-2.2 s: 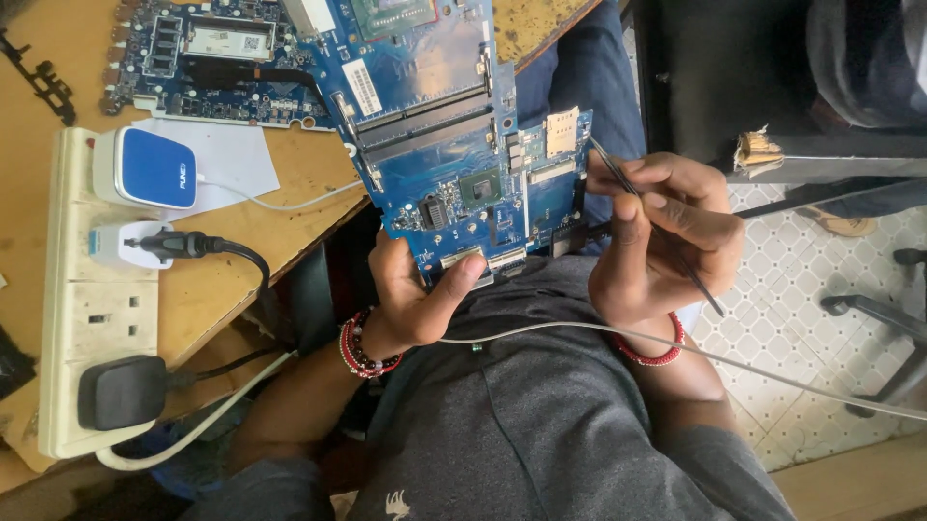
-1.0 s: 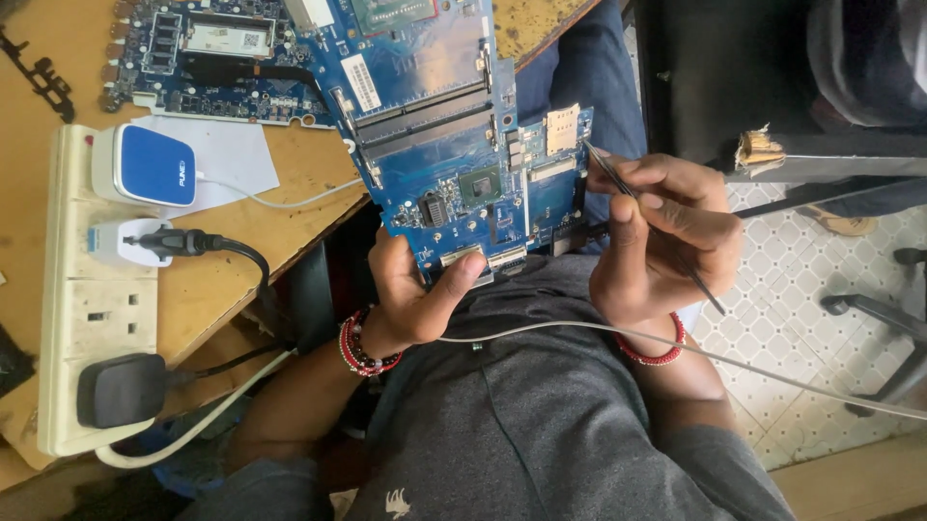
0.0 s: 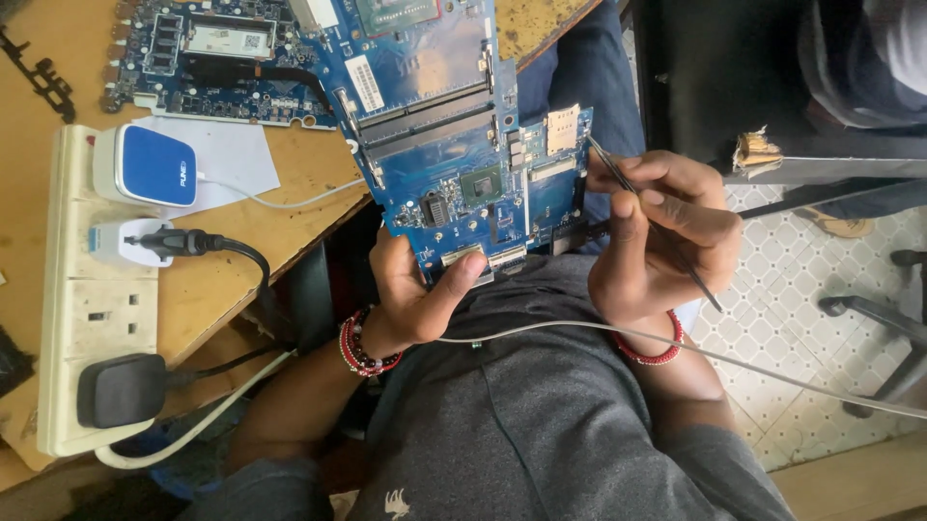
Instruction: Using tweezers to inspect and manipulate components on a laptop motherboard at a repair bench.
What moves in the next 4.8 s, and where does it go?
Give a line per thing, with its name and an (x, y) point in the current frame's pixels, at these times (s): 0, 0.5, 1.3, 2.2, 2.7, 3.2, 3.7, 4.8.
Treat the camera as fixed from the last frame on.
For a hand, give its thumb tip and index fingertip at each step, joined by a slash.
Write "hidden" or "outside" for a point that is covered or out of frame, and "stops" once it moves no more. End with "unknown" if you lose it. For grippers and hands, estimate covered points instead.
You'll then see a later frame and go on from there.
long blue laptop motherboard: (427, 119) (429, 116) (429, 115) (431, 115) (429, 112) (431, 105) (435, 109) (316, 27)
black tweezers: (655, 224) (656, 224) (654, 223) (656, 224) (654, 223) (659, 230) (654, 231) (645, 250)
left hand: (474, 256)/(443, 268) (474, 254)/(435, 272) (474, 254)/(442, 269) (477, 253)/(449, 257) (474, 252)/(458, 241) (468, 248)/(450, 223) (472, 248)/(451, 229) (396, 184)/(384, 159)
right hand: (633, 196)/(658, 205) (631, 196)/(655, 204) (629, 195)/(654, 204) (634, 192)/(655, 204) (634, 193)/(656, 205) (624, 194)/(640, 202) (620, 194)/(638, 201) (618, 208)/(635, 207)

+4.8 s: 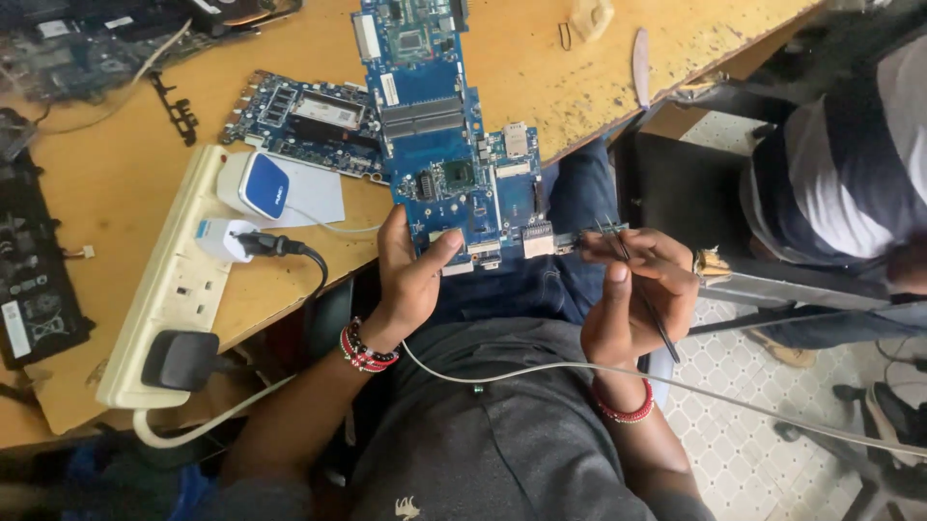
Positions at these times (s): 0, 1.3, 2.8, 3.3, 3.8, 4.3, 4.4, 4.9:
long blue laptop motherboard: (424, 119) (490, 136) (573, 77) (562, 95) (561, 94) (555, 96) stops
black tweezers: (642, 297) (578, 253) (628, 271) (624, 289) stops
left hand: (441, 238)/(433, 218) (492, 268)/(492, 236) (520, 267)/(533, 259) (497, 253)/(522, 281) (499, 258)/(519, 280) stops
right hand: (625, 263)/(635, 267) (534, 263)/(562, 200) (554, 237)/(604, 224) (550, 251)/(606, 243) (549, 254)/(604, 241) (548, 254)/(597, 242) stops

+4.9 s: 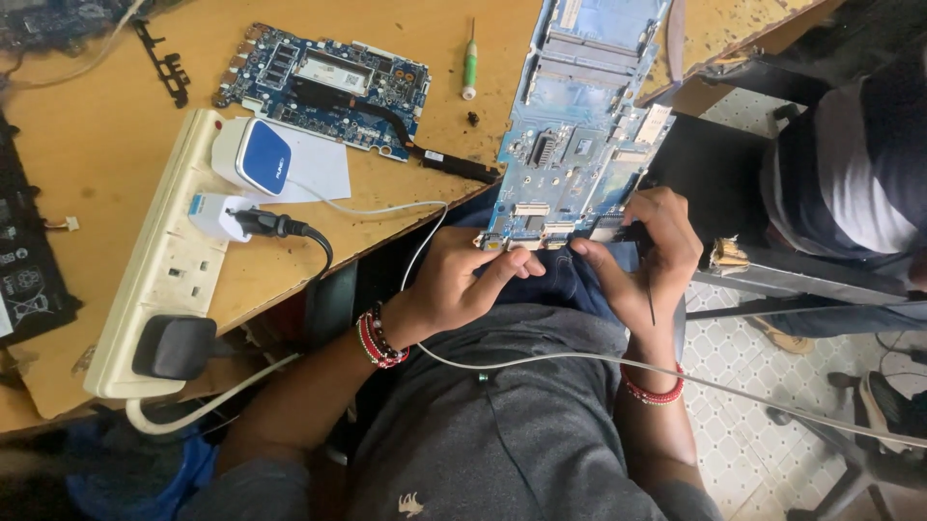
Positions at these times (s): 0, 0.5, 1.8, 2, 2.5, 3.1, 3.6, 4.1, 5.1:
long blue laptop motherboard: (588, 61) (587, 60) (595, 69) (595, 68) (593, 68) (592, 78) (583, 77) (584, 79) (584, 110)
left hand: (523, 249)/(537, 270) (523, 248)/(536, 269) (523, 244)/(533, 267) (522, 243)/(534, 265) (521, 242)/(532, 265) (521, 243)/(532, 259) (531, 241)/(543, 260) (535, 240)/(547, 261) (530, 235)/(545, 247)

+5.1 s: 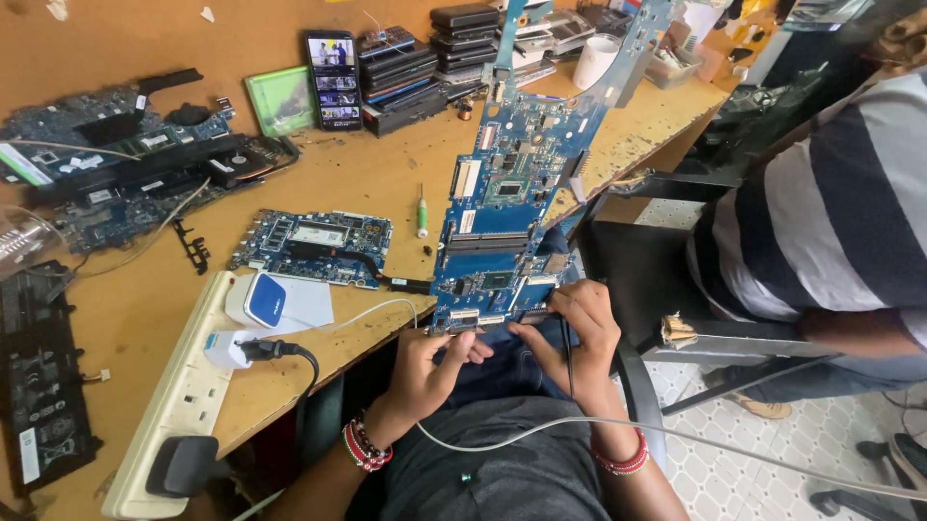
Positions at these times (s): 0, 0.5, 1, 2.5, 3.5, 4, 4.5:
long blue laptop motherboard: (490, 240) (491, 242) (489, 231) (438, 216) (501, 284) (495, 275) (429, 236)
black tweezers: (569, 359) (568, 359) (565, 355) (526, 332) hidden hidden hidden
left hand: (468, 332)/(487, 341) (468, 335)/(487, 343) (471, 338)/(488, 351) (453, 306)/(447, 317) (509, 354)/(493, 353) (493, 358)/(456, 316) (442, 311)/(399, 265)
right hand: (511, 321)/(547, 313) (512, 322)/(547, 314) (511, 322)/(544, 308) (479, 320)/(501, 291) (508, 362)/(504, 347) (524, 375)/(520, 357) (545, 287)/(525, 290)

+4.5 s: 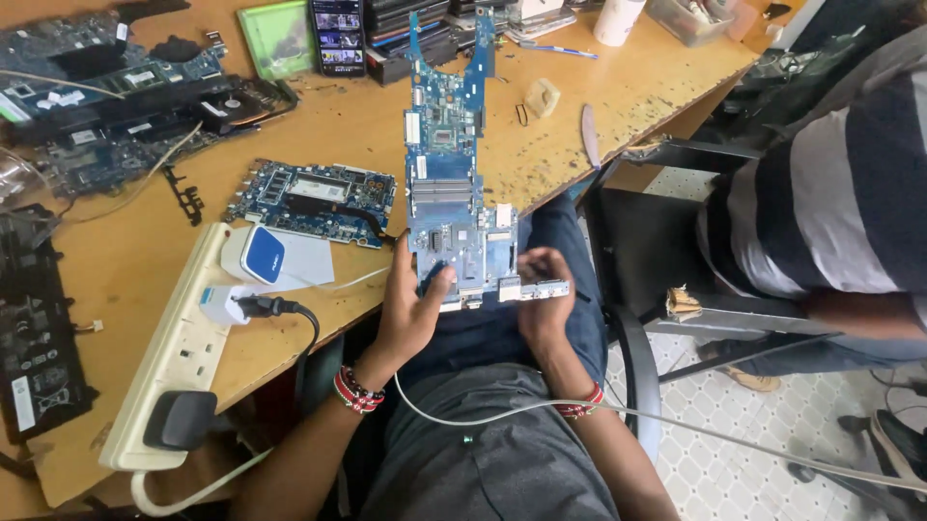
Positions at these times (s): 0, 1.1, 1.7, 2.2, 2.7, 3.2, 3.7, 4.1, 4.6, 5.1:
long blue laptop motherboard: (442, 191) (485, 219) (466, 251) (461, 255) (460, 250) (570, 206) (614, 210) (621, 228) (624, 239) (618, 233)
black tweezers: hidden (556, 300) (569, 357) (530, 368) (573, 338) (599, 328) (593, 337) (583, 346) stops
left hand: (454, 272)/(408, 221) (475, 285)/(451, 229) (460, 276)/(454, 242) (454, 268)/(443, 231) (455, 282)/(447, 256) (443, 294)/(409, 220) (478, 316)/(420, 238) (479, 310)/(412, 240) (473, 301)/(436, 243) (474, 304)/(456, 250)
right hand: (556, 251)/(535, 254) (530, 259)/(523, 253) (515, 326)/(528, 339) (493, 365)/(489, 344) (514, 322)/(524, 333) (564, 283)/(556, 284) (565, 288)/(561, 286) (540, 286)/(539, 283) (547, 290)/(548, 282) (540, 286)/(542, 274)

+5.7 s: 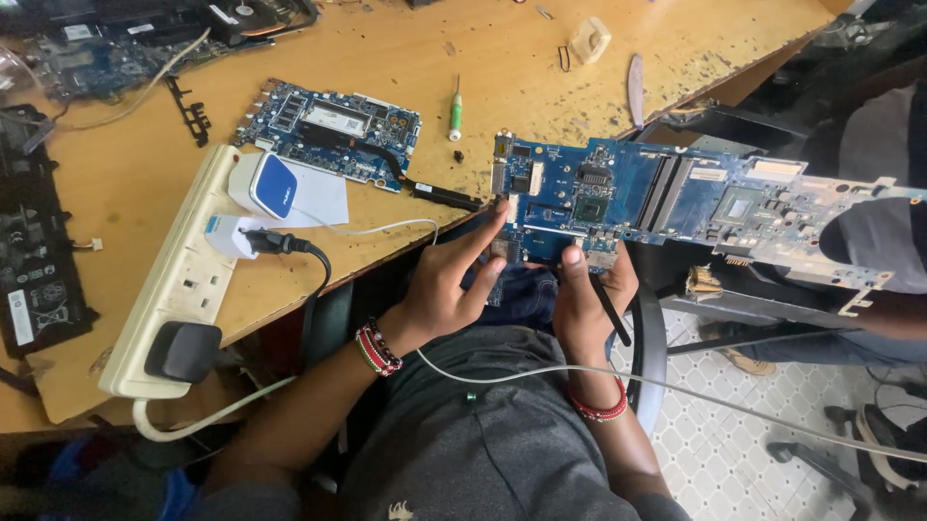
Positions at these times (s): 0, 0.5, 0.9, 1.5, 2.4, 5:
long blue laptop motherboard: (666, 194) (661, 188) (665, 184) (656, 187) (605, 184) (525, 195)
black tweezers: (610, 308) (609, 308) (606, 311) (608, 312) (592, 319) hidden
left hand: (502, 258)/(506, 199) (508, 257)/(526, 203) (520, 271)/(535, 222) (508, 269)/(539, 225) (495, 249)/(556, 236) (478, 257)/(474, 233)
right hand: (576, 251)/(580, 240) (563, 245)/(567, 240) (565, 246)/(570, 253) (578, 252)/(584, 255) (550, 270)/(566, 261) unknown

